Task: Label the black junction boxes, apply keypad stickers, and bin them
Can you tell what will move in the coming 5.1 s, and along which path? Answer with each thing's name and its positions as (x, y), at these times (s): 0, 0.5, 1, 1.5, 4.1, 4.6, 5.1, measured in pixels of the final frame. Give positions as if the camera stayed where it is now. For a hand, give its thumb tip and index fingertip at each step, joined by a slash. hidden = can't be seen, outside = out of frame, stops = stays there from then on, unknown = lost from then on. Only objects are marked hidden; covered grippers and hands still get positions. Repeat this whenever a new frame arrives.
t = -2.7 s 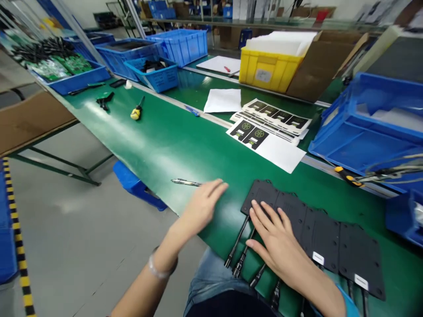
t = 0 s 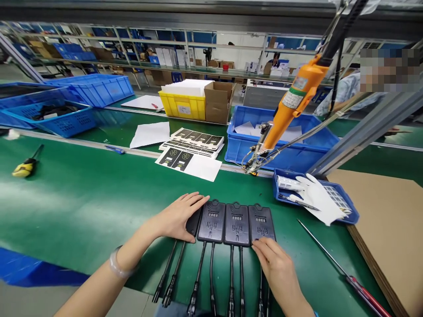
sticker backing sheet: (188, 164) (188, 164) (188, 164) (188, 164) (106, 133) (202, 241) (157, 202)
black keypad sticker: (170, 158) (170, 158) (170, 158) (170, 158) (68, 107) (223, 266) (285, 283)
black keypad sticker: (182, 161) (182, 161) (182, 161) (182, 161) (115, 140) (131, 177) (141, 204)
left hand: (191, 241)/(207, 196) (173, 234)/(182, 195) (187, 246)/(185, 200) (183, 243)/(178, 205) (53, 107)/outside (230, 241)/(235, 206) (170, 165)/(181, 166)

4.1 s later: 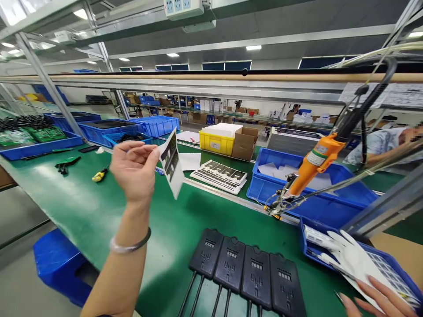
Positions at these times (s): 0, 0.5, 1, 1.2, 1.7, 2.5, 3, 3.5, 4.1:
sticker backing sheet: (172, 164) (223, 280) (184, 224) (201, 214) (207, 211) stops
black keypad sticker: (169, 151) (249, 315) outside (299, 280) (291, 277) stops
black keypad sticker: (172, 167) (172, 198) (171, 223) (191, 210) (203, 208) stops
left hand: (163, 151)/(143, 146) (259, 279)/(262, 246) (205, 193)/(213, 195) (226, 205)/(232, 206) outside/(273, 297) outside/(278, 298) stops

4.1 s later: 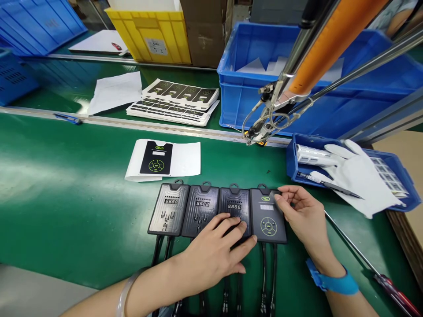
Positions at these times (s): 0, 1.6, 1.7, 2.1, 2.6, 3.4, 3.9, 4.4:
black junction box: (268, 216) (270, 212) (270, 212) (268, 213) (266, 224) stops
sticker backing sheet: (163, 160) (163, 160) (163, 160) (163, 160) (169, 162) (152, 197) (159, 160) (274, 50)
black keypad sticker: (268, 216) (270, 212) (270, 213) (268, 213) (266, 224) stops
black keypad sticker: (157, 158) (157, 158) (157, 158) (157, 158) (159, 162) (141, 228) (168, 204) (215, 209)
left hand: (246, 273)/(255, 238) (254, 244)/(261, 187) (254, 244)/(261, 187) (255, 247)/(259, 189) (161, 161)/(158, 127) unknown
right hand: (275, 195)/(277, 191) (282, 193)/(282, 190) (282, 193)/(282, 191) (281, 194)/(280, 185) (282, 210)/(283, 191) unknown

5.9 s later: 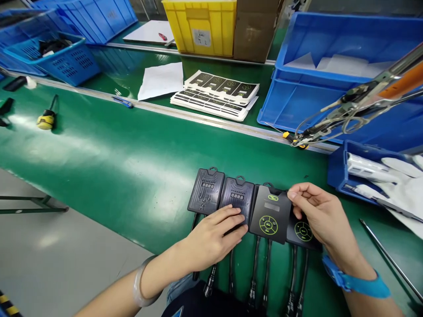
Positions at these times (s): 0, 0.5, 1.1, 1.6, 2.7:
left hand: (241, 238)/(248, 228) (242, 243)/(247, 229) (246, 250)/(250, 231) (246, 249)/(251, 230) (245, 246)/(251, 230)

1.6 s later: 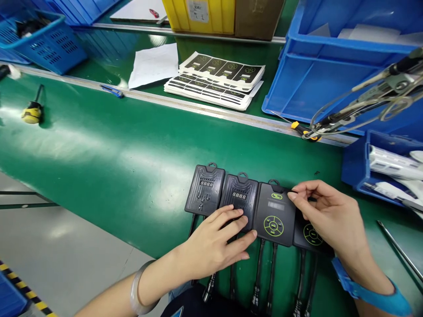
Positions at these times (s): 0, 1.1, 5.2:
sticker backing sheet: (221, 70) (221, 70) (209, 168)

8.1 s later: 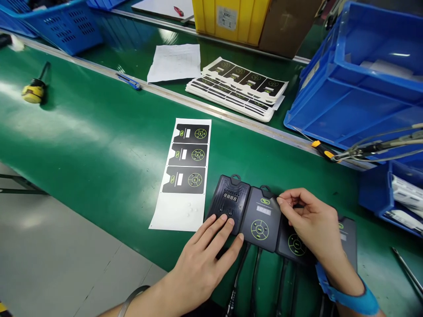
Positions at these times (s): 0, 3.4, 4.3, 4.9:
black junction box: (229, 203) hidden (213, 236) (191, 257)
sticker backing sheet: (183, 173) (234, 76) (234, 120) (234, 120)
black keypad sticker: (262, 219) hidden (262, 234) (262, 234)
black keypad sticker: (184, 180) hidden (272, 171) (252, 187)
left hand: (223, 252)/(242, 237) (215, 38)/(199, 75) (235, 237)/(239, 197) (214, 235)/(213, 220)

